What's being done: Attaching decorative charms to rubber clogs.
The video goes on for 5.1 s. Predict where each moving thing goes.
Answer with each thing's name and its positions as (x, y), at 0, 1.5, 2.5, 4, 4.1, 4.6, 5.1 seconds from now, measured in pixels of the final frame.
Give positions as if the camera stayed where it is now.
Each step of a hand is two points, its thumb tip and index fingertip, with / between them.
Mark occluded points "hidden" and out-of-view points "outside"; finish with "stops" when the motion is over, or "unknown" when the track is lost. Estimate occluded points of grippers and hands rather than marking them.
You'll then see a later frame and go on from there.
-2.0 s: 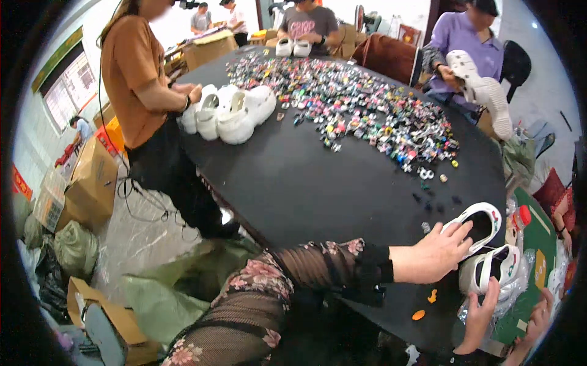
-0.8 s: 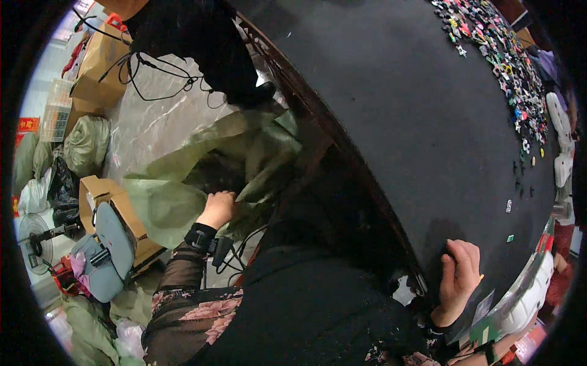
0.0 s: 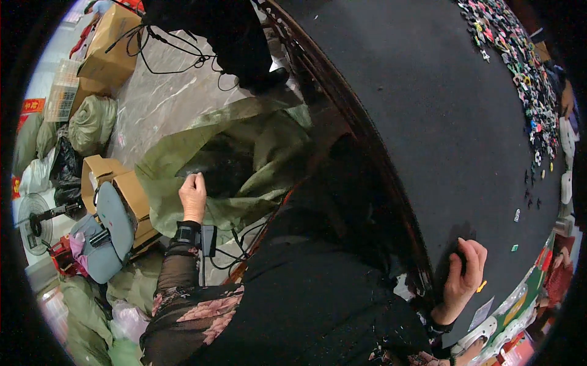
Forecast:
clear plastic bag: hidden hidden (198, 166) (247, 170) (247, 170) hidden hidden
left hand: (199, 173)/(199, 180) (174, 169)/(172, 166) (152, 142)/(158, 147) (250, 192)/(239, 157) (246, 192)/(239, 156) (244, 196)/(239, 168) (254, 177)/(243, 158)

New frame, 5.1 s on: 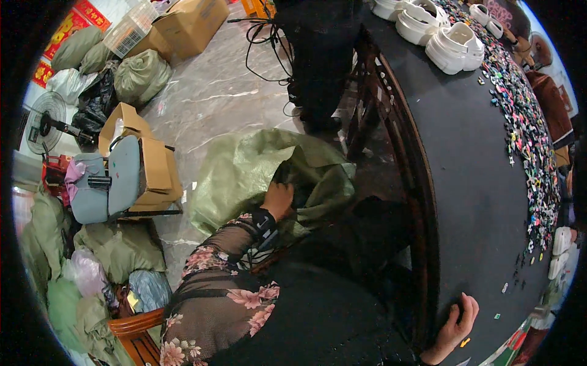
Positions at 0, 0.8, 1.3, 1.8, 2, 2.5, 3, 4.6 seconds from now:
clear plastic bag: hidden (287, 197) (270, 198) (299, 197) (298, 165) (383, 88) (543, 279) (518, 225)
black clog with rainbow, flower and glove charms: (283, 176) (275, 182) (277, 189) (287, 157) (270, 103) outside (533, 284) (542, 273)
black clog with yellow star charm: hidden hidden (292, 197) (319, 201) (311, 183) (402, 137) (537, 292) (524, 267)
left hand: (286, 204)/(286, 183) (275, 209)/(278, 189) (257, 203)/(253, 176) (236, 176)/(253, 156) (203, 127)/(223, 128) (289, 4)/outside (564, 228)/(564, 221) (505, 170)/(516, 154)
right hand: (457, 309)/(464, 296) (454, 308)/(462, 296) (453, 310)/(462, 298) (451, 307)/(460, 297) (451, 306)/(462, 295) (448, 321)/(461, 314) unknown

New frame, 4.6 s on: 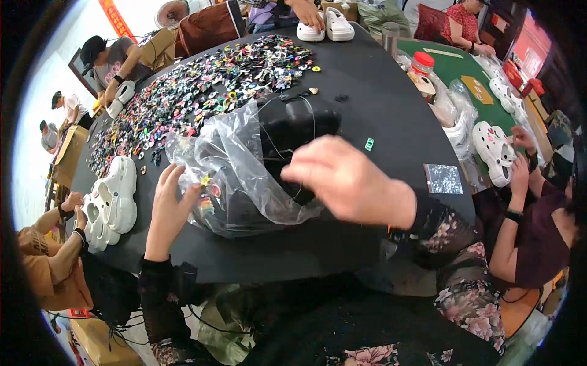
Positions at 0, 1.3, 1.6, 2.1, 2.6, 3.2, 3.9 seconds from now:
clear plastic bag: (234, 174) (189, 170) (190, 162) (334, 148) (484, 102) (485, 111) (485, 111)
black clog with rainbow, flower and glove charms: (280, 126) (280, 126) (280, 126) (280, 126) (280, 126) (280, 126) (293, 112)
black clog with yellow star charm: (257, 190) (308, 167) (309, 173) (309, 173) (318, 167) (311, 168) (311, 168)
left hand: (190, 187)/(177, 167) (132, 184)/(131, 183) (134, 163)/(135, 158) (279, 119)/(281, 65) (252, 169)/(247, 146) (256, 181)/(245, 150) (367, 212)/(377, 175)
right hand: (310, 192)/(291, 180) (375, 184)/(372, 168) (365, 183)/(351, 155) (404, 76)/(393, 55) (493, 112)/(500, 113) (388, 97)/(384, 86) (313, 95)/(314, 93)

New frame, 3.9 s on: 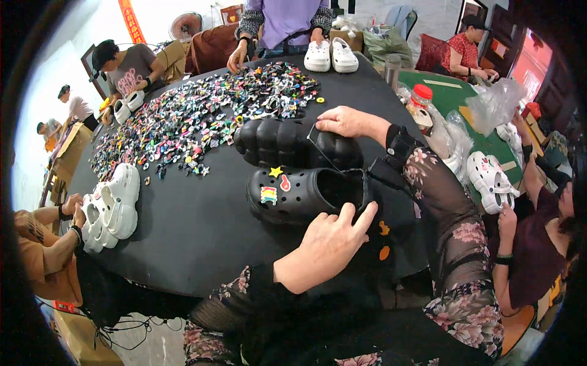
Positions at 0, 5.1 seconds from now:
black clog with rainbow, flower and glove charms: (298, 145) (330, 200)
black clog with yellow star charm: (310, 196) (258, 197)
left hand: (361, 237)/(371, 204) outside/(35, 248)

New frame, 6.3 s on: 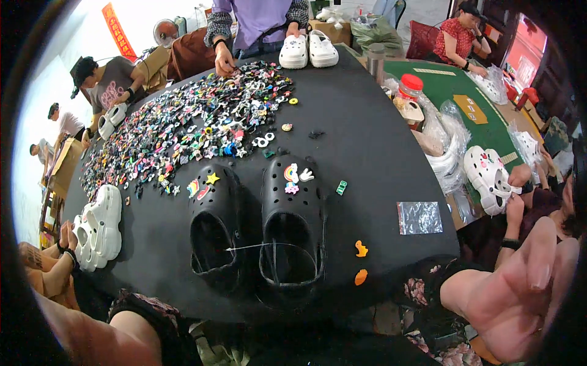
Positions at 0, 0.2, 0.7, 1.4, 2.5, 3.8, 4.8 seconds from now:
black clog with yellow star charm: (216, 225) (216, 225) (216, 225) (218, 219) (230, 199) (230, 183) (219, 184)
right hand: (557, 271)/(560, 258) (553, 259)/(554, 246) (539, 189)/(530, 169) (528, 166)/(463, 71) (536, 146)/(469, 54) (503, 144)/(431, 79) (332, 150)/(325, 147)

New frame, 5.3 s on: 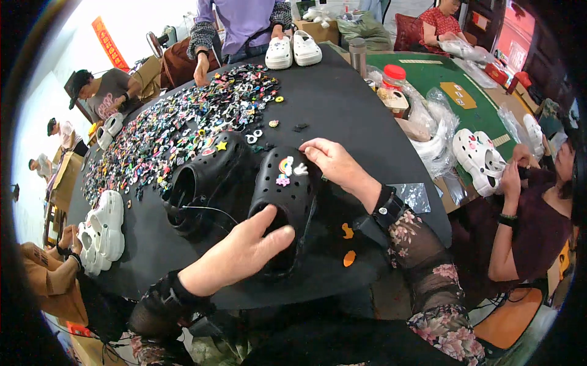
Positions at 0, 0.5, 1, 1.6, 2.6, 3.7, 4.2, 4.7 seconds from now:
black clog with rainbow, flower and glove charms: (283, 206) (255, 197) (279, 199) (281, 198) (283, 201) (277, 203) stops
left hand: (289, 234)/(284, 223) (251, 236)/(247, 212) (258, 225)/(265, 201) (275, 203)/(280, 187) (240, 202)/(258, 191) (249, 201)/(265, 191) stops
right hand: (306, 148)/(301, 148) (303, 163)/(298, 162) (313, 141)/(306, 146) (307, 151)/(302, 153) (315, 148)/(310, 149) (315, 204)/(317, 191) (308, 200)/(315, 192) (295, 198)/(306, 194)

